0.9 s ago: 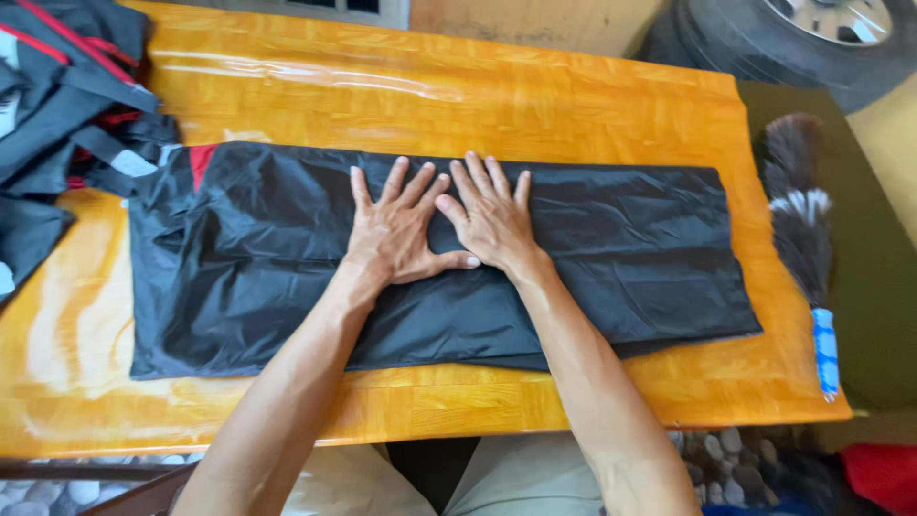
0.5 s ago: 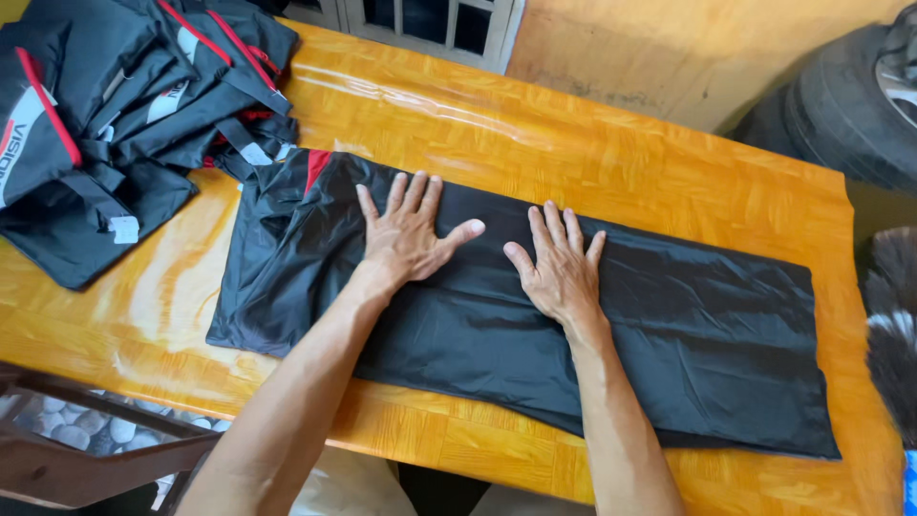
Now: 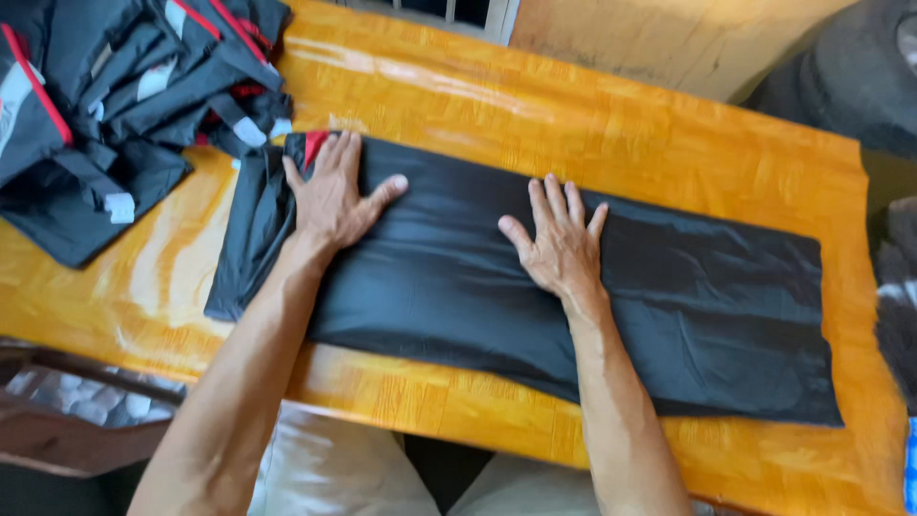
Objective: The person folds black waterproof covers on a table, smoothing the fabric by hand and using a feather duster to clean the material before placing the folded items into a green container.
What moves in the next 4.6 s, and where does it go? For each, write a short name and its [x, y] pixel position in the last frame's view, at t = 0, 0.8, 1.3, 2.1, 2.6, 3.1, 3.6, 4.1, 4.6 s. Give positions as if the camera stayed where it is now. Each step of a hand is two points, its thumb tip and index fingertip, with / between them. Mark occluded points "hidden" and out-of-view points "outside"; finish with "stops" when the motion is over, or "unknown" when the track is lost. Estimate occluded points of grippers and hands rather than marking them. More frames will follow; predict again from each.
black waterproof cover with red patch: [509, 280] [535, 282] [534, 288] [534, 279] [524, 276] [506, 268] [515, 282] [507, 275] [525, 281]
left hand: [405, 180]/[357, 139] [383, 277]/[350, 225] [226, 300]/[209, 260] [235, 305]/[223, 254] [241, 303]/[220, 262] [435, 269]/[398, 202] [451, 206]/[414, 147] [442, 213]/[398, 150] [228, 132]/[245, 111]
right hand: [504, 220]/[534, 187] [502, 222]/[536, 186] [502, 221]/[536, 187] [501, 221]/[534, 186] [506, 227]/[540, 185] [505, 229]/[538, 186] [506, 223]/[537, 185] [503, 222]/[535, 184] [486, 244]/[536, 185]

